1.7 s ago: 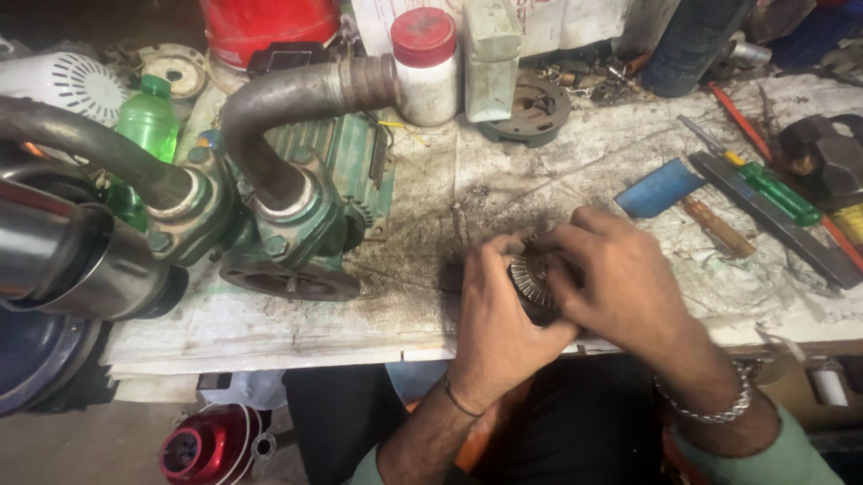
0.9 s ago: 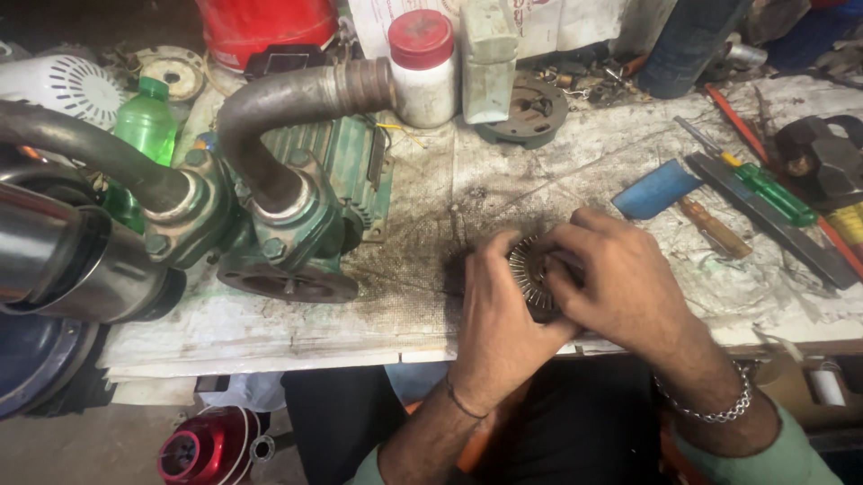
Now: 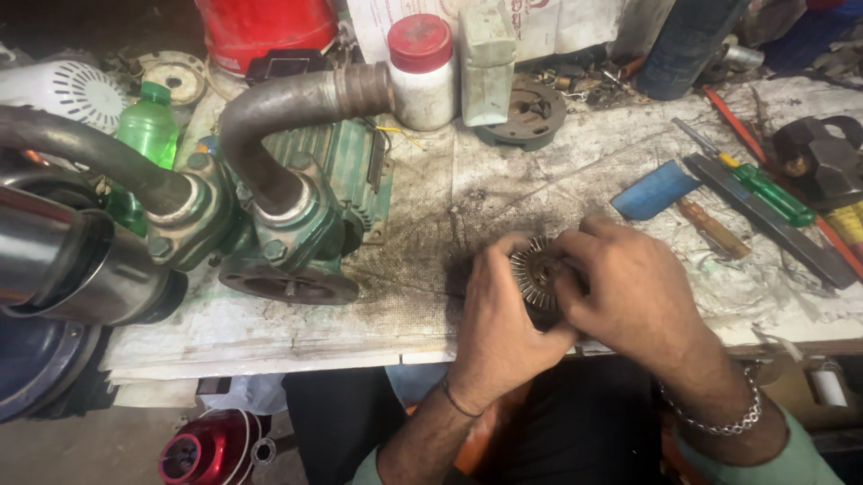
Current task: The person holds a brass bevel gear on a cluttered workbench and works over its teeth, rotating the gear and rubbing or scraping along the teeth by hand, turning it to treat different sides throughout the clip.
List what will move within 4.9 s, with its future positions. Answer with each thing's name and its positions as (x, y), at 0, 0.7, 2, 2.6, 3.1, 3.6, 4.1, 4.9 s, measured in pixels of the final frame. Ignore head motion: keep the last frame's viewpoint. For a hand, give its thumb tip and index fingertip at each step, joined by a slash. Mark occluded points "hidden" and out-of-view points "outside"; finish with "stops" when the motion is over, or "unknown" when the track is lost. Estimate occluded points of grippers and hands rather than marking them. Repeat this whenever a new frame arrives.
right hand: (566, 280)/(566, 260) (560, 272)/(555, 253) (563, 267)/(552, 248) (562, 269)/(567, 250) (558, 269)/(556, 254) (559, 268)/(557, 255) (553, 265)/(550, 247) (562, 274)/(559, 257)

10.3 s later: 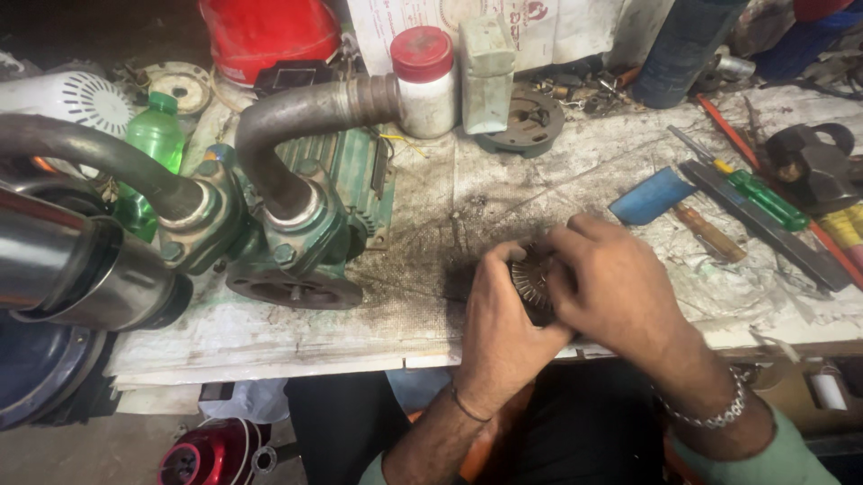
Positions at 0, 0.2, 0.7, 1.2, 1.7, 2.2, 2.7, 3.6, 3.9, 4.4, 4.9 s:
left hand: (579, 308)/(520, 244) (583, 309)/(524, 245) (578, 310)/(525, 245) (577, 310)/(527, 249) (578, 316)/(517, 242) (578, 313)/(525, 247) (578, 319)/(524, 248) (568, 305)/(522, 243) (575, 311)/(526, 251) (576, 315)/(529, 251) (581, 326)/(529, 250)

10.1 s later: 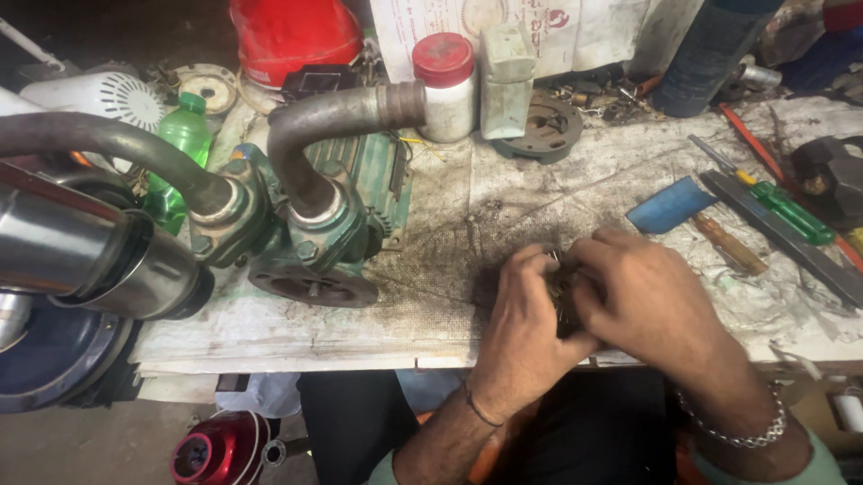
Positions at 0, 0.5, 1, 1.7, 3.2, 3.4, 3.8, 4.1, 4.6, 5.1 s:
left hand: (596, 331)/(551, 259) (599, 334)/(548, 257) (598, 324)/(548, 254) (592, 320)/(538, 247) (593, 335)/(540, 253) (591, 332)/(541, 249) (591, 325)/(546, 249) (595, 329)/(545, 251) (592, 326)/(547, 255) (593, 324)/(553, 257)

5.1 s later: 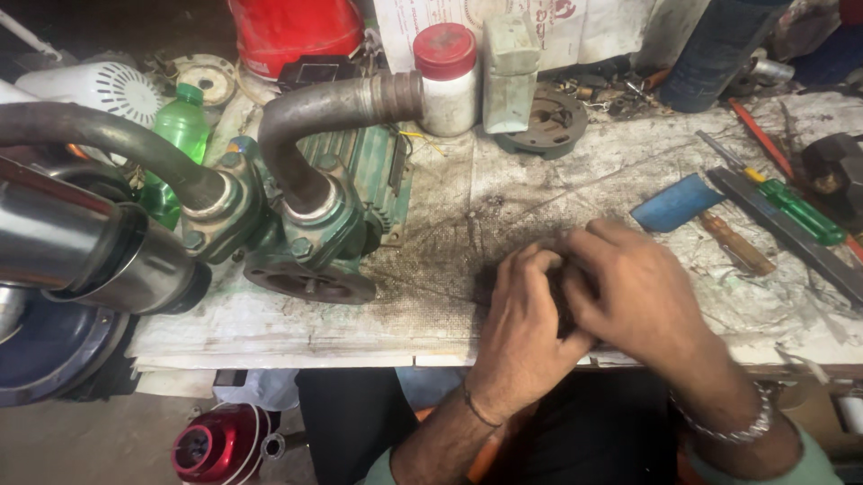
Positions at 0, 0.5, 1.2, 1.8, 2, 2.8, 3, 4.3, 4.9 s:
left hand: (594, 322)/(555, 254) (597, 324)/(557, 255) (594, 325)/(554, 254) (597, 324)/(551, 252) (603, 325)/(546, 250) (601, 333)/(537, 248) (595, 328)/(531, 247) (576, 320)/(527, 245) (586, 327)/(528, 249)
right hand: (576, 278)/(576, 251) (579, 278)/(585, 256) (574, 283)/(581, 266) (575, 279)/(578, 258) (574, 293)/(574, 260) (603, 296)/(594, 265) (595, 291)/(602, 258) (597, 345)/(583, 299) (606, 310)/(603, 255)

